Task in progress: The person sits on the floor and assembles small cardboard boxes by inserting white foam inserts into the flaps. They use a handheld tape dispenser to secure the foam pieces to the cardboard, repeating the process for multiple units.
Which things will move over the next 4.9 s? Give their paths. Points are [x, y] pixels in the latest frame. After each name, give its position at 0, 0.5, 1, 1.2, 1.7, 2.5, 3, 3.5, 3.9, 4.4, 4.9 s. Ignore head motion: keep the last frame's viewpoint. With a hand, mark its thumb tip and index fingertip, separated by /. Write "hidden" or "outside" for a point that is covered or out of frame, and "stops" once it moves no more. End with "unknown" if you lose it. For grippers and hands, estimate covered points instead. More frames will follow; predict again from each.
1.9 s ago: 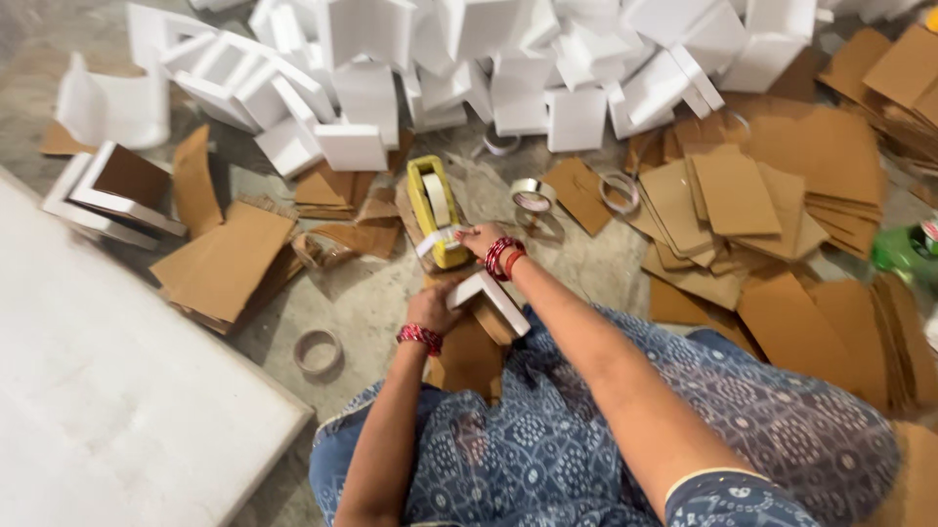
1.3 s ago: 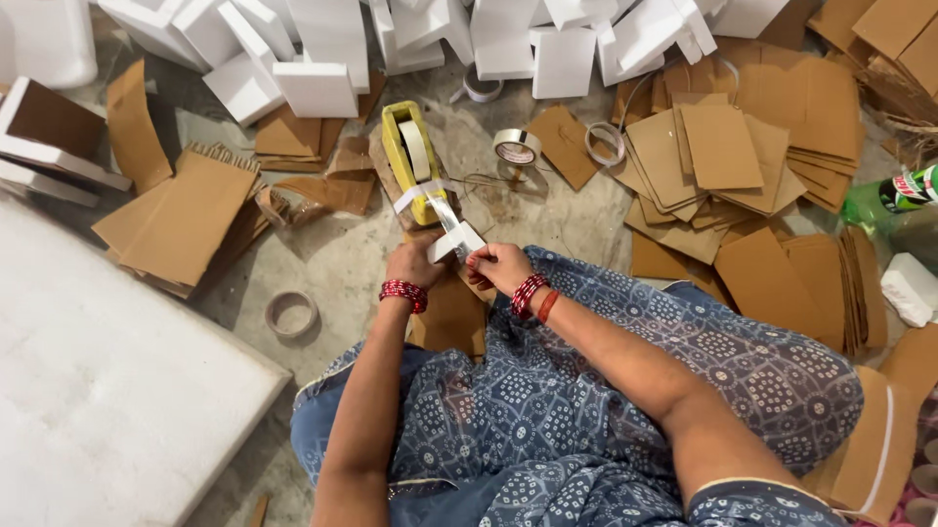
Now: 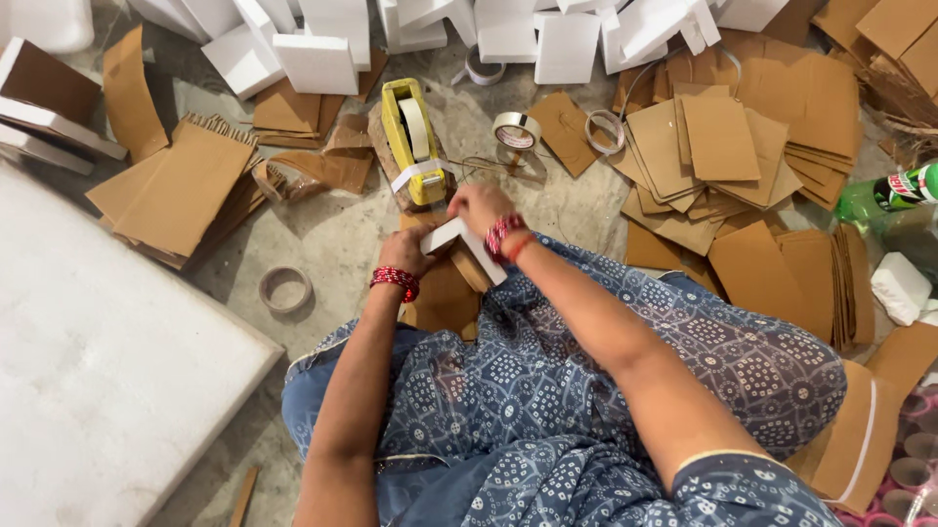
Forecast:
white foam corner with cardboard backing: [465, 249] [471, 256] [477, 272] [479, 263] [481, 259] [450, 235] [472, 266] hidden hidden hidden hidden
white foam corner piece: [639, 32] [639, 32] [639, 32] [639, 32] [639, 32] [639, 32] [639, 32] [639, 32] [639, 32] outside [695, 14]
white foam corner piece: [692, 22] [692, 22] [692, 22] [692, 22] [692, 22] [692, 22] [692, 22] [692, 22] [692, 22] [692, 22] outside
left hand: [444, 252]/[437, 232] [439, 263]/[446, 231] [461, 272]/[469, 259] [473, 289]/[483, 276] [459, 286]/[455, 270] [417, 258]/[397, 244] [393, 249]/[403, 245] [403, 258]/[407, 255] [519, 264]/[521, 263] [502, 235]/[507, 236] [526, 350]/[542, 345]
right hand: [456, 212]/[457, 213] [433, 192]/[436, 198] [467, 243]/[477, 233] [495, 230]/[500, 225] [516, 233]/[528, 202] [493, 284]/[491, 281] [498, 260]/[504, 218] outside [602, 81]/[616, 47] [580, 58]/[594, 32] [713, 47]/[769, 2]

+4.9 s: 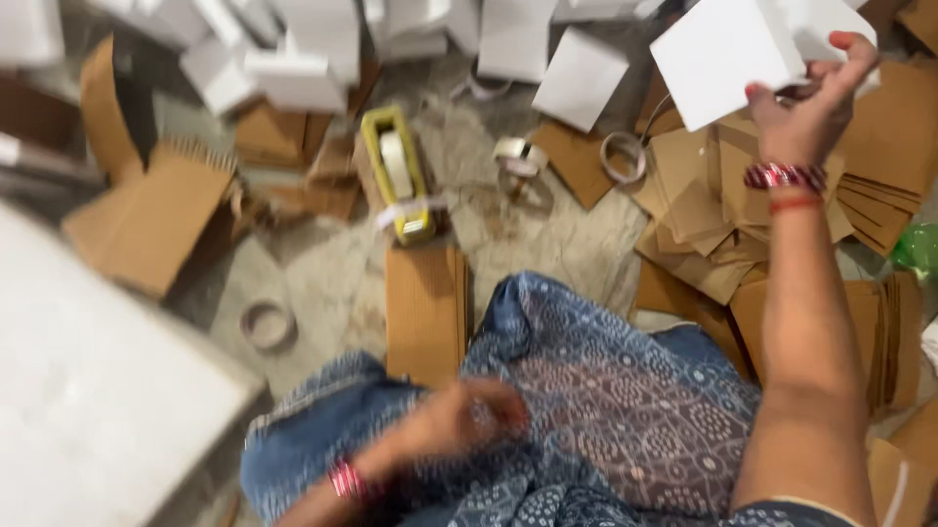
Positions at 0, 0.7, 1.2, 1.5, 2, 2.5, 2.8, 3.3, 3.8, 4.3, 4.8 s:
white foam corner piece: [725, 62] [525, 325] [531, 354] [535, 333] [630, 270] [584, 310] [659, 260] [503, 307] [415, 352] [384, 351] [391, 343]
white foam corner piece: [821, 29] [712, 161] stops
long brown cardboard strip: [424, 312] [424, 312] [424, 312] [424, 312] [424, 312] [409, 302] [410, 300] [403, 267] [407, 260] [408, 253] [408, 252]
left hand: [493, 429]/[511, 424] [401, 294]/[379, 247] [410, 294]/[386, 244] [409, 294]/[385, 238] [406, 281]/[380, 238] [402, 277]/[375, 236] [397, 269]/[373, 238] [363, 226]/[343, 209] [375, 237]/[355, 226] [376, 240]/[359, 233] [381, 244]/[370, 235]
right hand: [743, 95]/[815, 52] [536, 356]/[512, 330] [532, 311]/[528, 249] [536, 311]/[546, 261] [637, 278]/[648, 258] [608, 294]/[631, 271] [682, 247]/[713, 241] [548, 288]/[540, 268] [456, 316]/[433, 315] [439, 318]/[414, 315] [439, 300]/[414, 275]

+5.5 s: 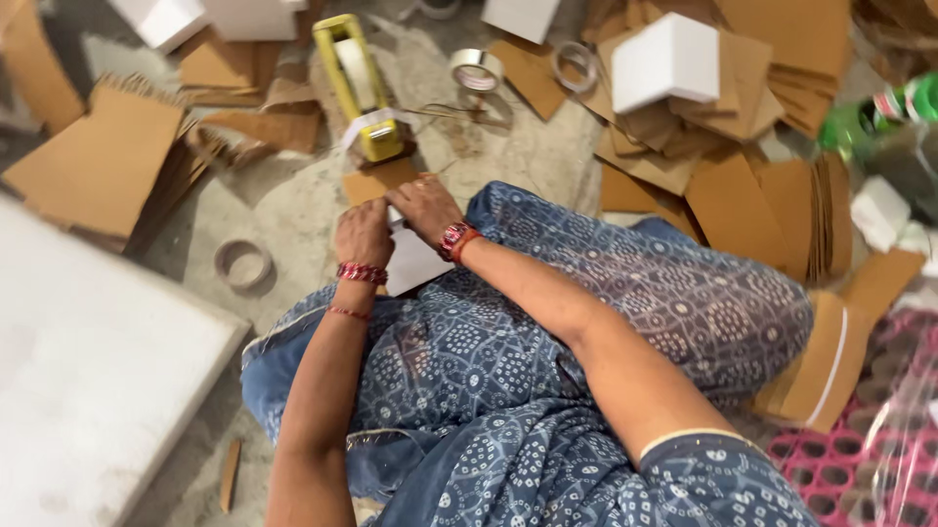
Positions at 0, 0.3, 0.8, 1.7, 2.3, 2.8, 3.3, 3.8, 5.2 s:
white foam corner piece: [413, 255] [406, 248] [409, 237] [424, 223] [423, 235] [412, 258] [419, 210] [426, 196] [409, 200]
long brown cardboard strip: [381, 187] [373, 190] [382, 184] [401, 175] [396, 186] [374, 189] [401, 181] stops
creased brown cardboard sheet: [714, 91] [714, 91] [714, 91] [709, 39] [588, 21] [441, 230] [441, 240] [422, 239] [423, 238]
left hand: [379, 226]/[382, 211] [370, 218]/[377, 197] [372, 220]/[370, 199] [396, 217]/[389, 197] [393, 213]/[389, 199] [413, 201]/[402, 183] [422, 197]/[408, 198] [418, 201]/[407, 184] [398, 231]/[372, 180]
right hand: [401, 212]/[393, 196] [398, 198]/[390, 189] [635, 109]/[632, 105] [695, 79]/[740, 56] [611, 58]/[605, 41] [456, 226]/[451, 214] [450, 218]/[443, 204] [427, 217]/[433, 209] [439, 204]/[421, 181]

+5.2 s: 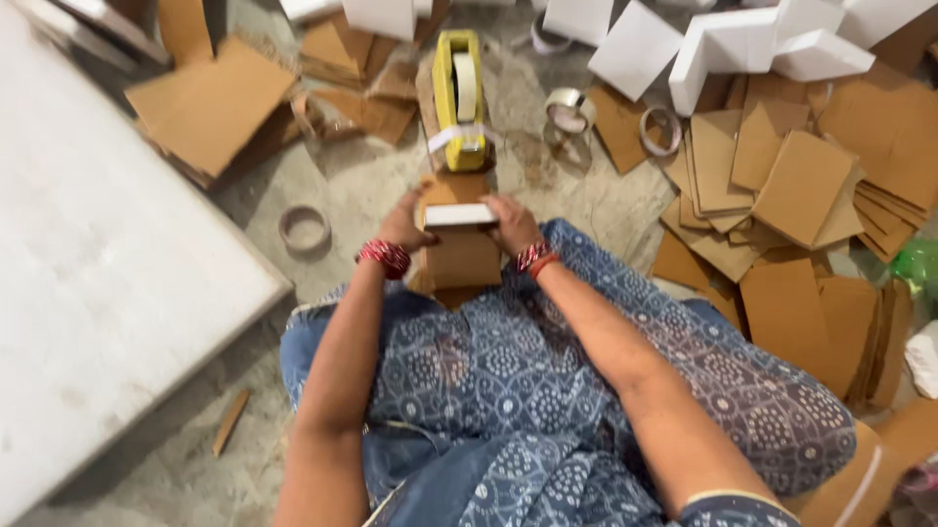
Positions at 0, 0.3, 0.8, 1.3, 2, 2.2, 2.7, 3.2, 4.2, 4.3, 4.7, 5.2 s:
white foam corner piece: [460, 217] [463, 216] [456, 214] [480, 202] [478, 196] [477, 196] [479, 197] [479, 207] [488, 203] [488, 203] [477, 200] [487, 203]
creased brown cardboard sheet: [462, 258] [464, 257] [462, 257] [468, 245] [471, 243] [468, 243] [471, 242] [475, 243] stops
left hand: [439, 243]/[431, 186] [450, 246]/[432, 206] [444, 239]/[431, 204] [463, 215]/[470, 192] [452, 207]/[465, 185] [454, 209]/[467, 187] [457, 209]/[471, 189] [464, 218]/[476, 192] [469, 214]/[472, 194] [469, 213]/[474, 194] [455, 212]/[454, 189] [473, 214]/[465, 188]
right hand: [488, 230]/[478, 203] [482, 227]/[481, 200] [479, 223]/[480, 196] [489, 171]/[489, 154] [496, 228]/[496, 231] [490, 232]/[493, 232] [493, 213]/[501, 201] [473, 157]/[472, 164] [493, 208]/[495, 172] [487, 215]/[493, 182] [493, 220]/[503, 195] [472, 130]/[478, 136]

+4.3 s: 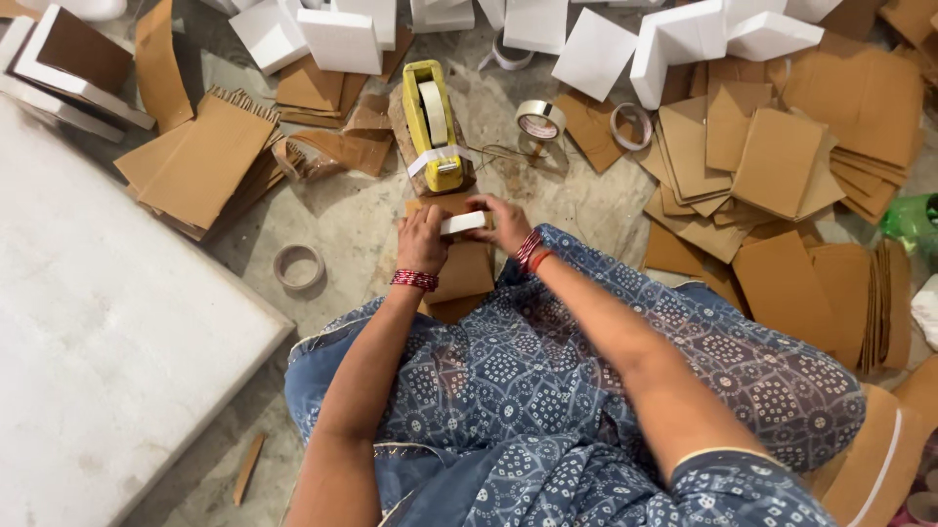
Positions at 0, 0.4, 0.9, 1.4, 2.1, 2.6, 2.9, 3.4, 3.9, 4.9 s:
white foam corner piece: [465, 224] [455, 222] [464, 224] [471, 221] [476, 223] [467, 231] [465, 234] [460, 231] [467, 249] [442, 206]
creased brown cardboard sheet: [462, 269] [459, 264] [464, 265] [464, 271] [466, 272] [475, 271] [474, 273] [473, 267] [473, 292] [459, 245]
left hand: [448, 236]/[448, 217] [434, 237]/[430, 215] [452, 237]/[440, 213] [452, 237]/[443, 215] [457, 243]/[454, 218] [443, 242]/[448, 226] [449, 247]/[450, 228] [449, 236]/[433, 222] [441, 250]/[447, 229] [420, 237]/[417, 200]
right hand: [466, 235]/[467, 202] [475, 237]/[480, 212] [440, 155]/[448, 159] [466, 245]/[465, 248] [466, 250]/[459, 239] [457, 190]/[455, 193] [439, 187]/[443, 191] [460, 212]/[469, 213] [449, 232]/[443, 216] [501, 254]/[510, 241]

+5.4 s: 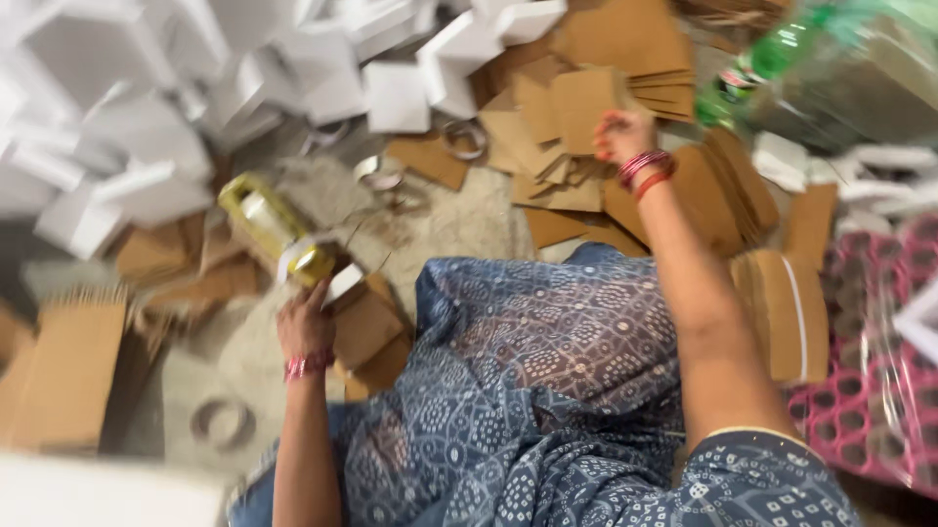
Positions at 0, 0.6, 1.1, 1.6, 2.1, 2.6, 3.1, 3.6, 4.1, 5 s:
white foam corner piece: [343, 284] [338, 278] [351, 273] [337, 279] [351, 286] [342, 286] [346, 286] [358, 285] [362, 285] [349, 287]
left hand: [326, 311]/[328, 278] [334, 298]/[321, 274] [334, 298]/[329, 271] [319, 304]/[323, 280] [326, 308]/[327, 286] [331, 310]/[327, 288] [331, 310]/[327, 287] [340, 308]/[335, 290] [344, 309]/[339, 287] [353, 298]/[332, 283]
right hand: [606, 122]/[603, 116] [346, 279]/[332, 263] [316, 230]/[330, 228] [377, 290]/[379, 291] [378, 294]/[383, 283] [365, 244]/[366, 247] [329, 257]/[336, 260] [361, 265]/[359, 255] [374, 297]/[370, 267] [326, 252]/[329, 250]

